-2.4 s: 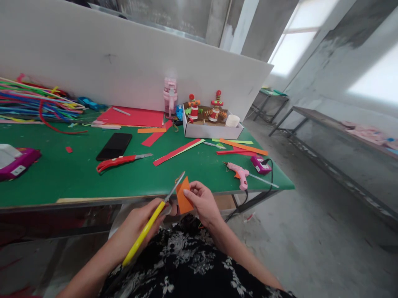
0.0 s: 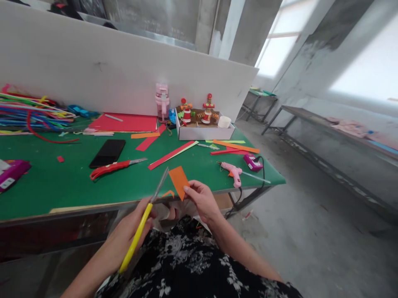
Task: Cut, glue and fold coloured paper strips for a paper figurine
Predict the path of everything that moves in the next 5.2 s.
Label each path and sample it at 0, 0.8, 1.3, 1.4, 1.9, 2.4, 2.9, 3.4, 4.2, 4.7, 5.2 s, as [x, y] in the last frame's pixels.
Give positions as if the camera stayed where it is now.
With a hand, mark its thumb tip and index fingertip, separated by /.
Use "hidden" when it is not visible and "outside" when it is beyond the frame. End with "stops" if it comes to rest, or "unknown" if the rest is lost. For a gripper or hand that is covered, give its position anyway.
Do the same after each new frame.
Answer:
scissors with yellow and red handles: [150, 206] [164, 216] [164, 216] [164, 216] [164, 215] [165, 215] [165, 215] [165, 217] [161, 219] [158, 222] [163, 219]
wide orange paper strip: [180, 182] [179, 179] [177, 181] [177, 181] [179, 178] [180, 177] [180, 178] [180, 178] [176, 182] [173, 188] [172, 190]
left hand: [154, 216]/[157, 202] [158, 230]/[169, 210] [160, 231]/[171, 212] [159, 232]/[171, 212] [161, 228]/[171, 211] [162, 228]/[171, 213] [161, 230]/[170, 213] [160, 231]/[169, 219] [153, 231]/[164, 218] [152, 233]/[163, 224] [156, 233]/[167, 215]
right hand: [181, 186]/[183, 188] [179, 188]/[180, 190] [177, 189]/[179, 193] [178, 189]/[179, 192] [178, 186]/[179, 189] [179, 186]/[180, 189] [179, 187]/[180, 190] [179, 187]/[181, 188] [180, 188]/[181, 191] [180, 194]/[182, 196] [181, 188]/[183, 191]

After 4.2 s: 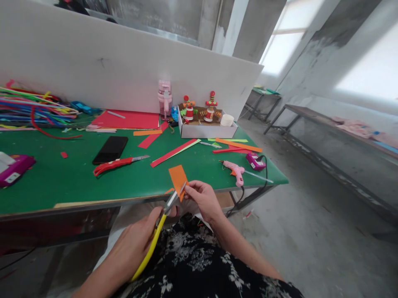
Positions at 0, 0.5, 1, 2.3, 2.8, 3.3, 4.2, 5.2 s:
scissors with yellow and red handles: [164, 216] [161, 219] [165, 216] [167, 208] [164, 180] [141, 198] [145, 193] [154, 197]
wide orange paper strip: [178, 180] [176, 186] [175, 188] [176, 190] [186, 177] [186, 177] [182, 195] [189, 191]
left hand: [155, 228]/[166, 216] [154, 230]/[165, 221] [158, 230]/[169, 213] [158, 222]/[170, 209] [175, 186]/[173, 188] [151, 205]/[149, 195] [162, 197]/[156, 186] [168, 195]/[164, 186]
right hand: [182, 186]/[183, 188] [182, 192]/[185, 194] [184, 186]/[185, 188] [186, 187]/[185, 186] [192, 164]/[193, 170] [194, 175]/[192, 171] [185, 192]/[186, 182] [190, 192]/[186, 188]

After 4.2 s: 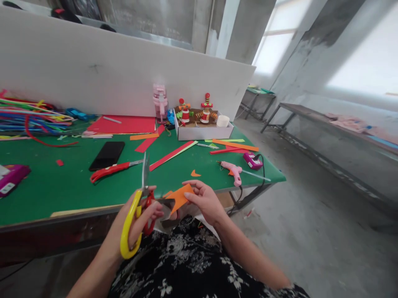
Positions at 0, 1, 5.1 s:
scissors with yellow and red handles: [142, 197] [152, 200] hidden
wide orange paper strip: [180, 197] [187, 193] [179, 201]
left hand: [160, 200]/[153, 189] [166, 198]/[162, 189] unknown
right hand: [182, 194]/[183, 184] [188, 194]/[183, 190] [181, 200]/[188, 196]

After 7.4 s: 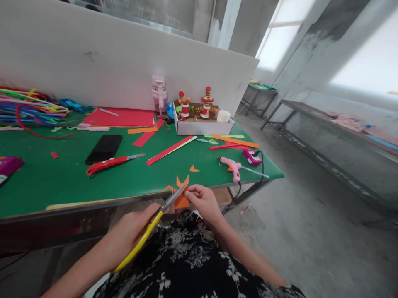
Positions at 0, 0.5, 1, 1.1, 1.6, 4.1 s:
scissors with yellow and red handles: [160, 212] [148, 193] [160, 195] [159, 198] [161, 211] [156, 214]
left hand: [159, 223]/[166, 218] [165, 199]/[160, 188] [167, 203]/[170, 190] [159, 208]/[167, 195] [147, 219]/[160, 205] [142, 221]/[159, 213]

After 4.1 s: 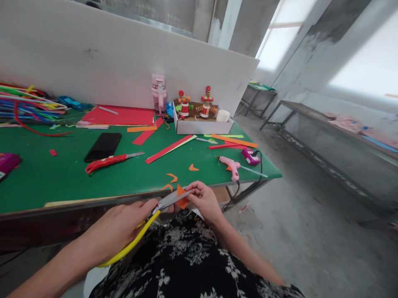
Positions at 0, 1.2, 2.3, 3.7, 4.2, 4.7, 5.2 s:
scissors with yellow and red handles: [155, 212] [159, 208] [163, 209] [141, 189] [150, 194] [161, 200] [168, 209]
wide orange paper strip: [182, 198] [182, 193] [183, 195] [165, 188] [170, 199] [187, 182] [188, 180]
left hand: [141, 219]/[158, 211] [145, 214]/[158, 208] [156, 217]/[169, 208] [161, 192]/[152, 178] [167, 199]/[161, 183] [166, 210]/[169, 193] [164, 220]/[173, 200]
right hand: [183, 195]/[186, 191] [179, 195]/[184, 193] [181, 194]/[184, 194] [166, 193]/[169, 192] [170, 198]/[175, 196] [185, 183]/[188, 184] [187, 182]/[189, 183]

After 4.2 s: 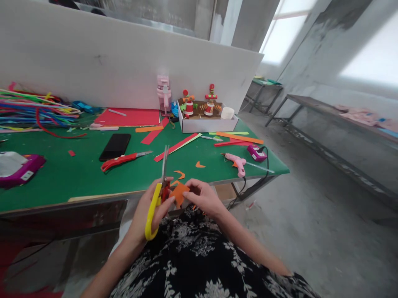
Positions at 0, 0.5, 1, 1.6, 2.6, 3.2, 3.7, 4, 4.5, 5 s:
scissors with yellow and red handles: [160, 189] [171, 195] [177, 204] [179, 204] [180, 204] [180, 204] [180, 205] [180, 205] [178, 207] [172, 212]
wide orange paper strip: [180, 194] [195, 177] [196, 176] [196, 175] [196, 175] [195, 177] [194, 177] [194, 177] [194, 179] [191, 182]
left hand: [176, 194]/[170, 179] [176, 204]/[177, 188] [174, 214]/[181, 195] [175, 215]/[183, 195] [173, 214]/[180, 195] [173, 216]/[181, 195] [173, 216]/[181, 201] [173, 216]/[180, 203] [172, 216]/[179, 212] [166, 221]/[174, 215]
right hand: [180, 193]/[184, 191] [193, 178]/[196, 179] [195, 177]/[197, 179] [195, 176]/[196, 179] [195, 176]/[197, 179] [194, 177]/[196, 180] [195, 178]/[195, 180] [195, 178]/[196, 181] [195, 179]/[197, 182] [193, 184]/[195, 185]

